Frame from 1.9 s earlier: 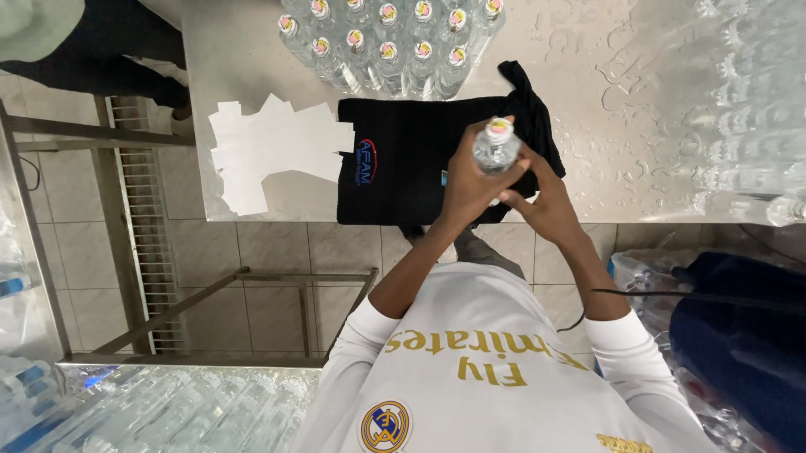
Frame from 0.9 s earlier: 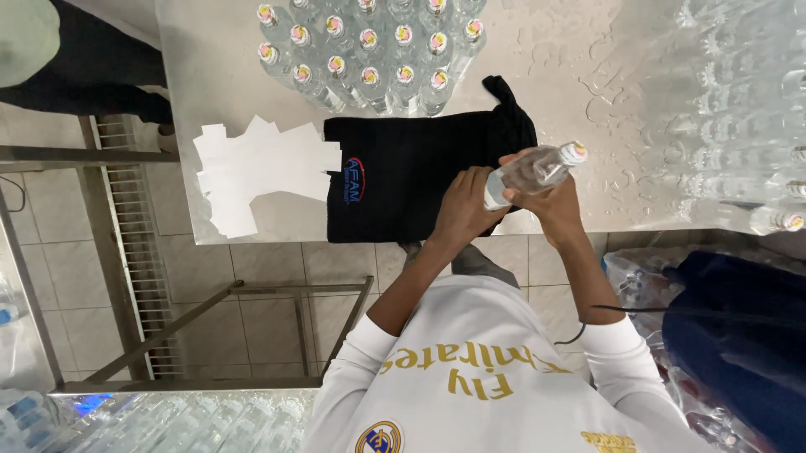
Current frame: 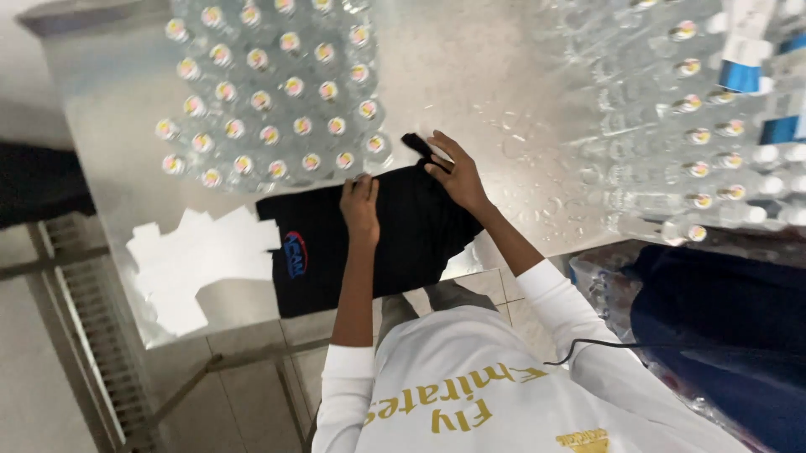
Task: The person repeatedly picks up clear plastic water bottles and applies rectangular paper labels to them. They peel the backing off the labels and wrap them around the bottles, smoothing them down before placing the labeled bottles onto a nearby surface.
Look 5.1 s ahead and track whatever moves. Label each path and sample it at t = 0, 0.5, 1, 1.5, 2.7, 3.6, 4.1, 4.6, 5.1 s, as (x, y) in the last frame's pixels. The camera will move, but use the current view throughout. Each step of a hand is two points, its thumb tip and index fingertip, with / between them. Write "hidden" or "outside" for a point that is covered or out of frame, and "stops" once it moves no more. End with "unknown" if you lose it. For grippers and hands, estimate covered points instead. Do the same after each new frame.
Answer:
clear plastic water bottle: hidden hidden (509, 168) (370, 225) (317, 250) (319, 245) (352, 252) (326, 264) (326, 264)
blue and white paper label: hidden hidden hidden hidden (739, 43) (507, 182) (397, 248) (363, 289) (358, 274)
left hand: (366, 178)/(355, 167) (376, 230)/(364, 221) (371, 264)/(371, 256) (396, 251)/(356, 237) (341, 251)/(294, 246) (343, 252)/(301, 238) (344, 246)/(338, 232) (330, 269)/(326, 256) (333, 278)/(331, 265)
right hand: (428, 161)/(435, 131) (618, 2)/outside (514, 120)/(517, 123) (395, 168)/(421, 194) (731, 82)/(730, 74) unknown

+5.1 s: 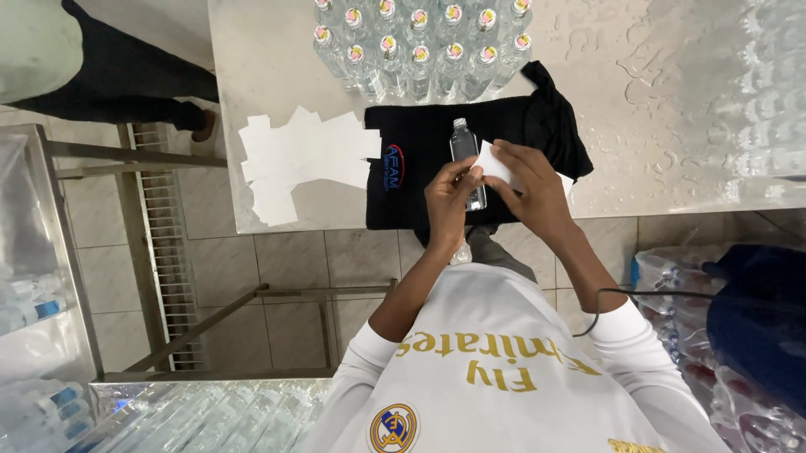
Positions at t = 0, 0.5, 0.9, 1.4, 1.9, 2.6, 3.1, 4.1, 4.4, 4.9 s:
blue and white paper label: (506, 166) (500, 176) (504, 169) (496, 175) (509, 176) (479, 179) (505, 139) (480, 187) (474, 193) (472, 193)
white label backing strip: hidden hidden hidden hidden hidden (469, 180) (326, 139) hidden hidden hidden
left hand: (476, 170)/(473, 159) (482, 173)/(482, 165) (494, 176)/(494, 171) (444, 149)/(444, 146) (507, 163)/(509, 154) (459, 166)/(471, 157) (307, 152)/(283, 158) (465, 191)/(460, 193) (460, 196)/(451, 199) (460, 197)/(451, 200)
right hand: (483, 180)/(490, 151) (486, 183)/(493, 161) (511, 168)/(508, 162) (526, 210)/(524, 211) (518, 165)/(520, 155) (484, 174)/(482, 167) (545, 147)/(544, 143) (492, 187)/(491, 189) (483, 191)/(489, 195) (482, 191)/(486, 192)

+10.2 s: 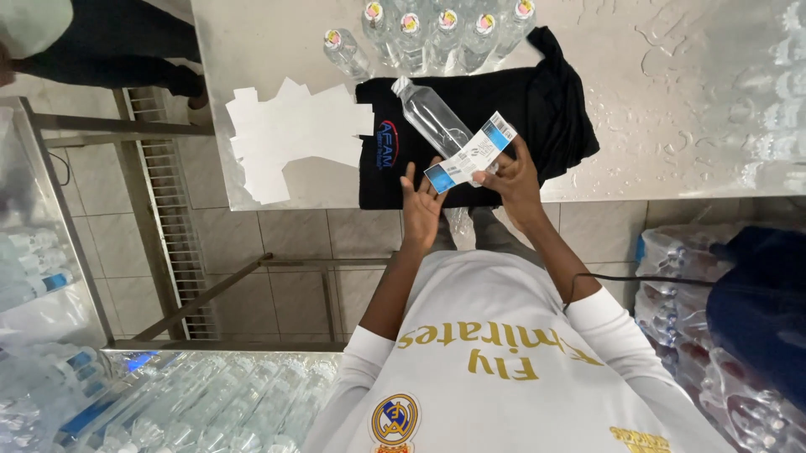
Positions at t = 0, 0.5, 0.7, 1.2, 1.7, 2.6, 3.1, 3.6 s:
clear plastic water bottle: (441, 126) (433, 142) (447, 149) (473, 162) (542, 131) (601, 131) outside outside
blue and white paper label: (471, 155) (467, 156) (483, 163) (498, 199) (518, 180) (553, 147) hidden hidden
left hand: (403, 178)/(414, 159) (431, 118)/(405, 109) (461, 132)/(428, 119) (495, 149)/(464, 122) (574, 164)/(540, 90) (558, 174)/(538, 127) (435, 230)/(419, 219) (441, 220)/(434, 211)
right hand: (474, 174)/(502, 125) (491, 174)/(514, 139) (477, 181)/(487, 144) (515, 154)/(487, 152) (530, 155)/(546, 114) (575, 145)/(605, 103) outside outside

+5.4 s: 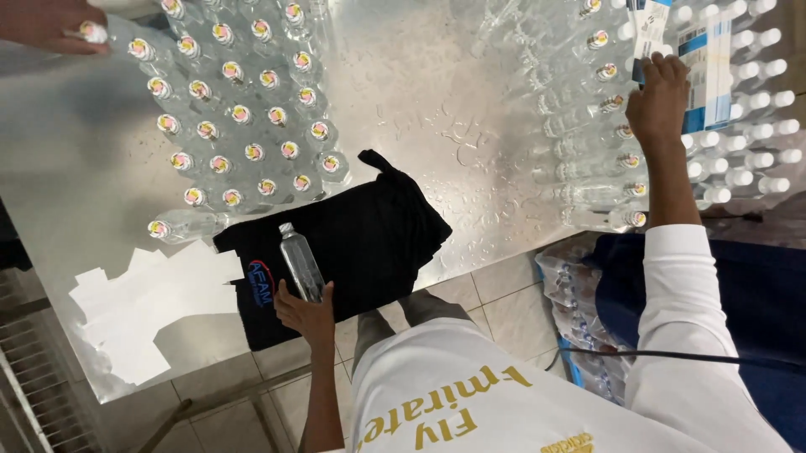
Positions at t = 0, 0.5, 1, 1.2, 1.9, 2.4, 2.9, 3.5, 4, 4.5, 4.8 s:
clear plastic water bottle: (301, 266) (321, 239) (303, 253) (303, 258) (288, 277) stops
blue and white paper label: (650, 38) (669, 35) (690, 31) (634, 71) (343, 276) (328, 307) (347, 309) (298, 316) (320, 320) (330, 333) (324, 346)
left hand: (329, 280)/(280, 280) (347, 254)/(305, 249) (330, 265)/(288, 260) (323, 267)/(282, 264) (289, 293)/(285, 279) (310, 308)/(305, 294) (322, 307)/(320, 297) (266, 298)/(258, 289) (318, 311)/(309, 307) (319, 321)/(323, 299) (306, 320)/(317, 306)

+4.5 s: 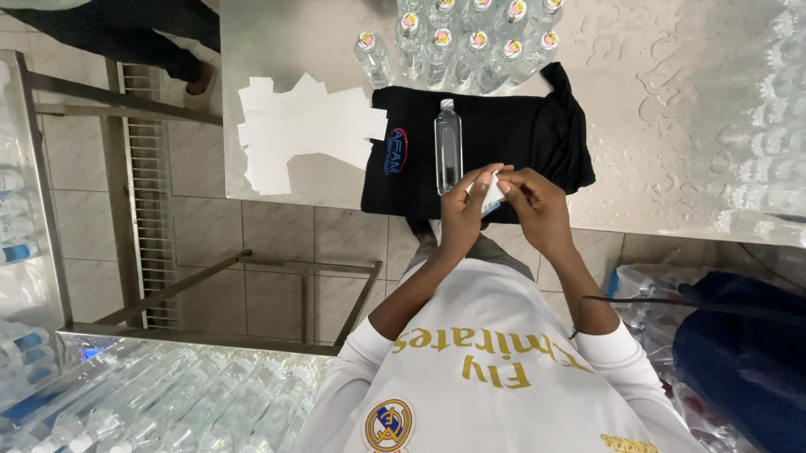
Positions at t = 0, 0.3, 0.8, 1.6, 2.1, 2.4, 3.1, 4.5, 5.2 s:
clear plastic water bottle: (448, 147) (448, 147) (448, 147) (448, 147) (448, 147) (448, 147) (448, 147) (447, 140) (468, 155)
blue and white paper label: (491, 195) (477, 207) (484, 161) (450, 177) (459, 173) (450, 172) (452, 173) (454, 171) (495, 172)
left hand: (492, 177)/(502, 159) (475, 175)/(485, 168) (356, 141)/(364, 134) (435, 169)/(432, 166) (443, 172)/(438, 175) (435, 173)/(427, 178) (438, 173)/(432, 178) (439, 177)/(427, 176) (481, 146)/(456, 132)
right hand: (501, 182)/(493, 175) (485, 184)/(477, 176) (531, 169)/(531, 164) (498, 202)/(493, 192) (478, 179)/(475, 183) (466, 174)/(468, 176) (465, 172)/(467, 174) (460, 180)/(482, 162) (485, 190)/(501, 157)

